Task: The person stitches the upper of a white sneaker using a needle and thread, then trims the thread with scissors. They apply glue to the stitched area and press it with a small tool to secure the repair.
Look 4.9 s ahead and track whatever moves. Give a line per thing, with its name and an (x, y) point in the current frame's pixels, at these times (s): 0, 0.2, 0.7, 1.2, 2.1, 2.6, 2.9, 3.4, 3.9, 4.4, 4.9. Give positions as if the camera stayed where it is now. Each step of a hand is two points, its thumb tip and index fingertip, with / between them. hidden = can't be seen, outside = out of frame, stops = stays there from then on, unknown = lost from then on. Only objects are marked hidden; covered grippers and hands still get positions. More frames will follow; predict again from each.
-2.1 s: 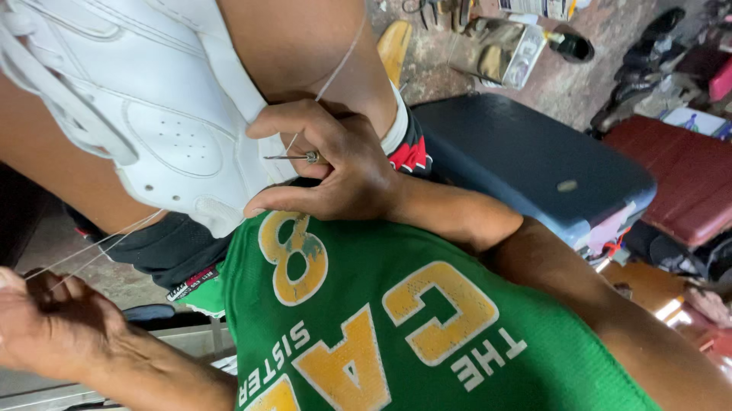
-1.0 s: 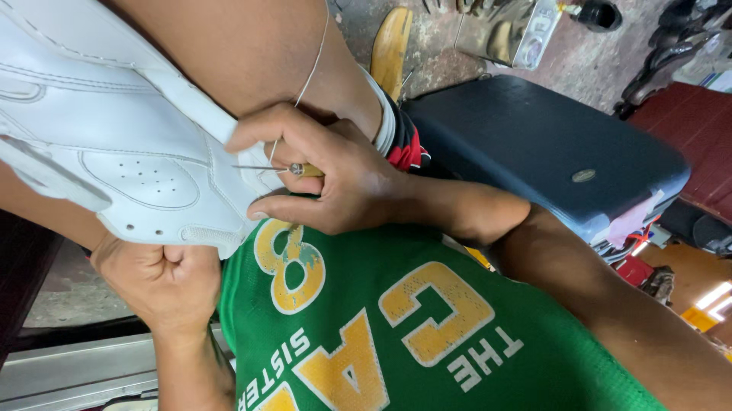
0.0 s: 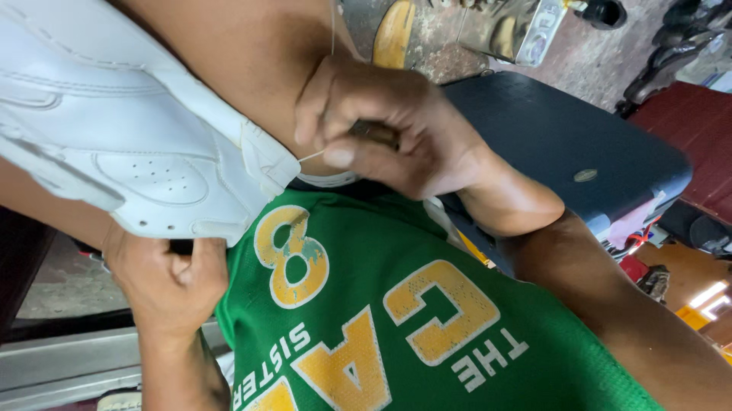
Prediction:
white sneaker: (120, 126) (119, 127) (119, 136) (126, 146) (119, 125) (119, 127) (127, 127) (128, 132) (153, 128) (277, 89) (246, 80)
wooden-handled stitching awl: (366, 131) (361, 102) (303, 144) (330, 114) (283, 162) (273, 158) (274, 155) (279, 157) (284, 158) (388, 81) (369, 87)
white thread: (311, 155) (324, 143) (286, 88) (279, 94) (308, 89) (308, 89) (308, 89) (308, 89) (76, 244) (164, 231) (232, 265)
left hand: (203, 218)/(198, 206) (215, 207)/(206, 227) (199, 206)/(201, 226) (197, 207)/(191, 226) (228, 200)/(212, 187) (226, 201)/(212, 190) (235, 200)/(218, 191) (245, 202)/(228, 193) (84, 267)/(111, 267) (244, 243)/(216, 246) (199, 241)/(207, 227)
right hand: (327, 159)/(346, 152) (342, 129)/(355, 148) (261, 168)/(305, 171) (294, 130)/(328, 152) (312, 163)/(284, 151) (316, 158)/(284, 148) (331, 169)/(288, 145) (287, 175)/(288, 166) (294, 154)/(293, 149) (368, 111)/(374, 99) (344, 110)/(345, 108)

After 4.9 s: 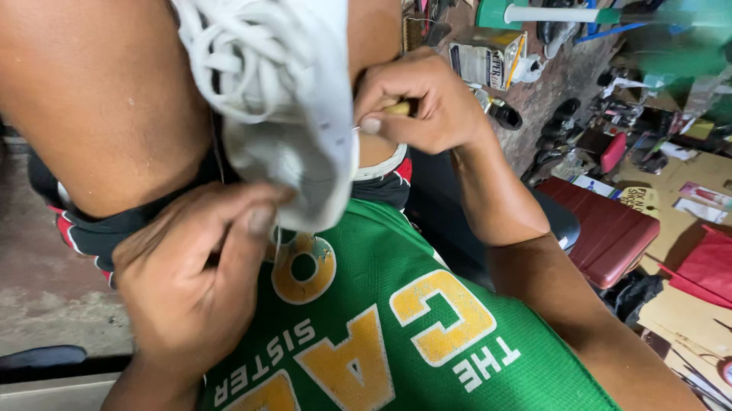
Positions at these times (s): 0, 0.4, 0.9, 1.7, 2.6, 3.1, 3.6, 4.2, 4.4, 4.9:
white sneaker: (286, 86) (209, 95) (187, 101) (188, 105) (228, 102) (229, 99) (241, 91) (238, 93) (185, 94) (195, 103)
wooden-handled stitching awl: (391, 110) (312, 147) (347, 131) (394, 111) (335, 161) (397, 183) (388, 172) (377, 158) (353, 176) (324, 175)
white thread: (278, 237) (353, 81) (348, 86) (328, 130) (331, 153) (339, 178) (337, 116) (379, 94) (343, 108) (161, 236)
left hand: (259, 207)/(266, 196) (240, 176)/(232, 189) (238, 185)/(236, 170) (235, 181)/(226, 187) (293, 171)/(290, 174) (323, 194)/(323, 112) (342, 192)/(300, 92) (199, 216)/(208, 205) (222, 215)/(217, 214) (109, 259)/(92, 308)
right hand: (368, 125)/(366, 124) (319, 151)/(322, 145) (327, 170)/(312, 149) (367, 127)/(410, 107) (348, 183)/(343, 145) (370, 199)/(373, 187) (429, 75)/(437, 69) (368, 171)/(347, 134) (335, 224)/(315, 147) (271, 218)/(289, 147)

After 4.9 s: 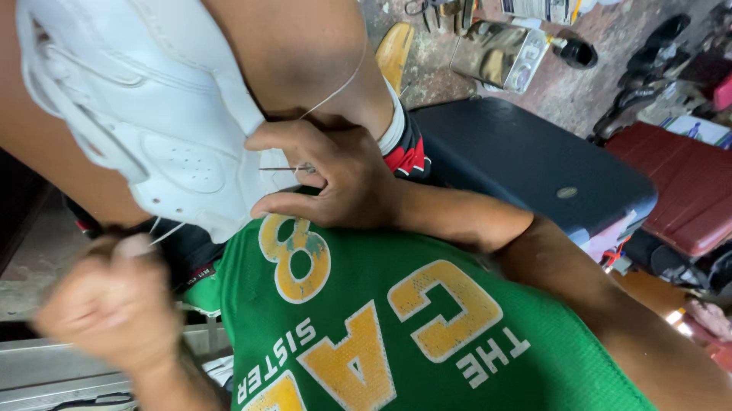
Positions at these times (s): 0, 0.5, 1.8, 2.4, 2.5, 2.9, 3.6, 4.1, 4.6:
white sneaker: (154, 108) (175, 110) (146, 122) (149, 138) (154, 138) (142, 114) (142, 120) stops
wooden-handled stitching awl: (307, 169) (326, 154) (386, 98) (335, 120) (346, 105) (326, 122) (295, 148) stops
white thread: (169, 232) (140, 233) (337, 53) (285, 131) (308, 125) (335, 93) (346, 88) stops
left hand: (125, 256)/(117, 299) (95, 244)/(89, 243) (232, 198)/(225, 193) (232, 199)/(218, 187) (233, 203)/(222, 192) (246, 188)/(225, 178) (244, 186)/(230, 181) (242, 188)/(229, 182) (252, 182)/(237, 179)
right hand: (258, 216)/(260, 144) (274, 198)/(269, 125) (363, 131)/(363, 147) (301, 129)/(331, 147) (315, 116)/(336, 140) (402, 58)/(377, 48) (336, 155)/(306, 136) (340, 148)/(302, 138) (335, 165)/(306, 142)

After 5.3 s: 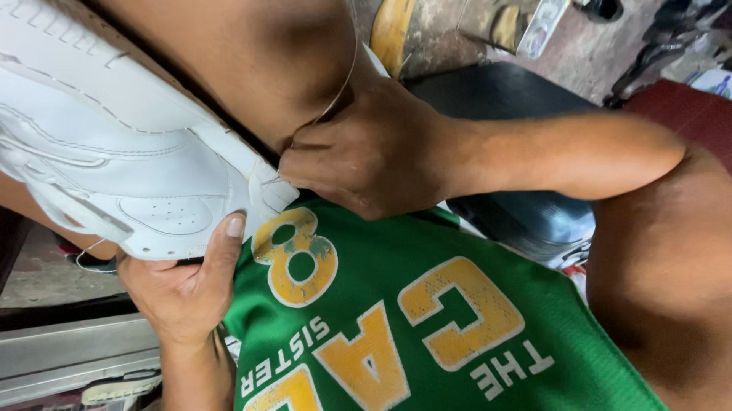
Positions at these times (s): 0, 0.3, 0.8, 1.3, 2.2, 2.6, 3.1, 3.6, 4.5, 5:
white sneaker: (126, 148) (127, 156) (117, 152) (261, 157) (249, 155) (188, 148) (151, 148) (152, 140) (176, 133) (138, 144)
wooden-handled stitching awl: (277, 179) (273, 191) (339, 163) (405, 134) (387, 140) (343, 175) (284, 204) (332, 167) (420, 99) (372, 159)
white thread: (337, 97) (337, 97) (337, 97) (136, 310) outside (90, 293) (333, 120) (333, 115) (337, 140) (317, 165)
left hand: (233, 216)/(219, 209) (227, 223)/(209, 211) (221, 219)/(204, 204) (95, 324)/(78, 314) (179, 402)/(204, 377) (212, 238)/(208, 239) (226, 233)/(228, 217) (235, 226)/(233, 211) (233, 232)/(231, 229) (320, 224)/(295, 207)
right hand: (308, 179)/(319, 176) (295, 193)/(316, 185) (263, 208)/(254, 184) (365, 183)/(376, 165) (361, 184)/(365, 164) (314, 203)/(319, 189) (296, 214)/(322, 196) (321, 199)/(310, 187) (379, 141)/(417, 101) (352, 195)/(400, 148)

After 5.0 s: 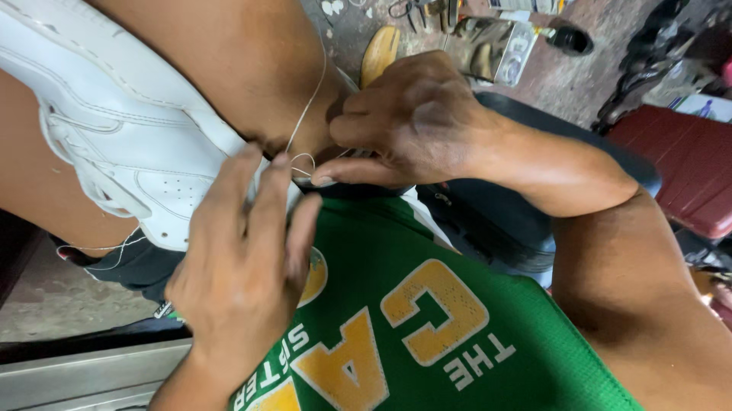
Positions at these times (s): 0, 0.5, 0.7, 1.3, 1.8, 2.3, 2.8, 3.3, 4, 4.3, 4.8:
white sneaker: (137, 131) (152, 124) (148, 136) (131, 130) (131, 125) (151, 127) (168, 135) (161, 145) (176, 138) (159, 141) (152, 146)
wooden-handled stitching awl: (349, 152) (303, 173) (336, 176) (344, 196) (413, 52) (308, 205) (319, 192) (301, 194) (306, 182) stops
white thread: (300, 160) (282, 179) (257, 206) (281, 215) (306, 129) (312, 118) (323, 121) (315, 110) (321, 101) (305, 131) (299, 115)
left hand: (302, 210)/(277, 190) (234, 183)/(217, 162) (237, 218)/(224, 177) (295, 221)/(262, 148) (305, 216)/(202, 137) (214, 256)/(191, 243) (220, 244)/(214, 235) (171, 262)/(166, 309) (194, 260)/(184, 248) (233, 226)/(228, 222) (214, 229)/(213, 247)
right hand: (332, 185)/(374, 142) (306, 171)/(311, 151) (334, 198)/(338, 185) (331, 216)/(337, 208) (378, 58)/(374, 32) (323, 195)/(292, 173) (289, 249)/(266, 173) (258, 245)/(251, 185) (273, 230)/(254, 152) (342, 227)/(288, 148) (321, 191)/(330, 177)

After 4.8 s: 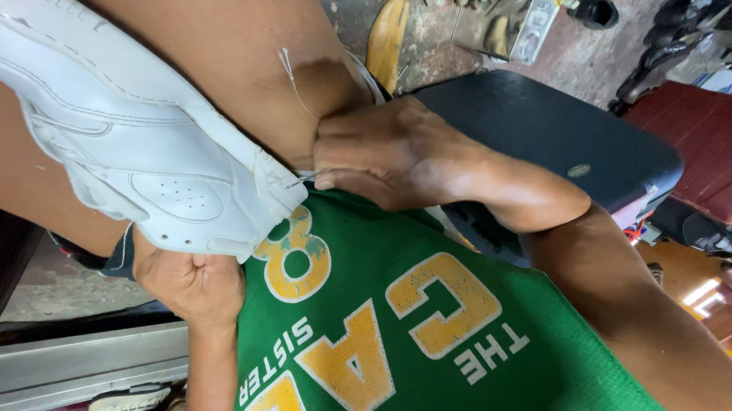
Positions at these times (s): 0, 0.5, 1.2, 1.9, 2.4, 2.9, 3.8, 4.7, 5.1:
white sneaker: (149, 137) (166, 140) (166, 162) (154, 156) (154, 157) (155, 158) (157, 152) (176, 148) (265, 146)
wooden-handled stitching awl: (311, 177) (356, 132) (338, 136) (291, 187) (289, 189) (287, 192) (284, 189) (352, 150) (384, 132)
white thread: (303, 103) (308, 162) (293, 163) (304, 106) (304, 106) (304, 106) (304, 106) (304, 106) (154, 257)
left hand: (216, 223)/(214, 242) (242, 232)/(243, 222) (245, 227)/(238, 229) (241, 226)/(231, 216) (243, 222)/(234, 215) (246, 221)/(233, 211) (253, 218)/(241, 212) (228, 246)/(217, 242) (89, 323)/(103, 315)
right hand: (326, 186)/(335, 171) (341, 155)/(347, 167) (301, 155)/(330, 169) (333, 189)/(302, 174) (340, 196)/(299, 183) (328, 197)/(300, 183) (332, 201)/(289, 178) (310, 195)/(298, 181) (369, 173)/(369, 162)

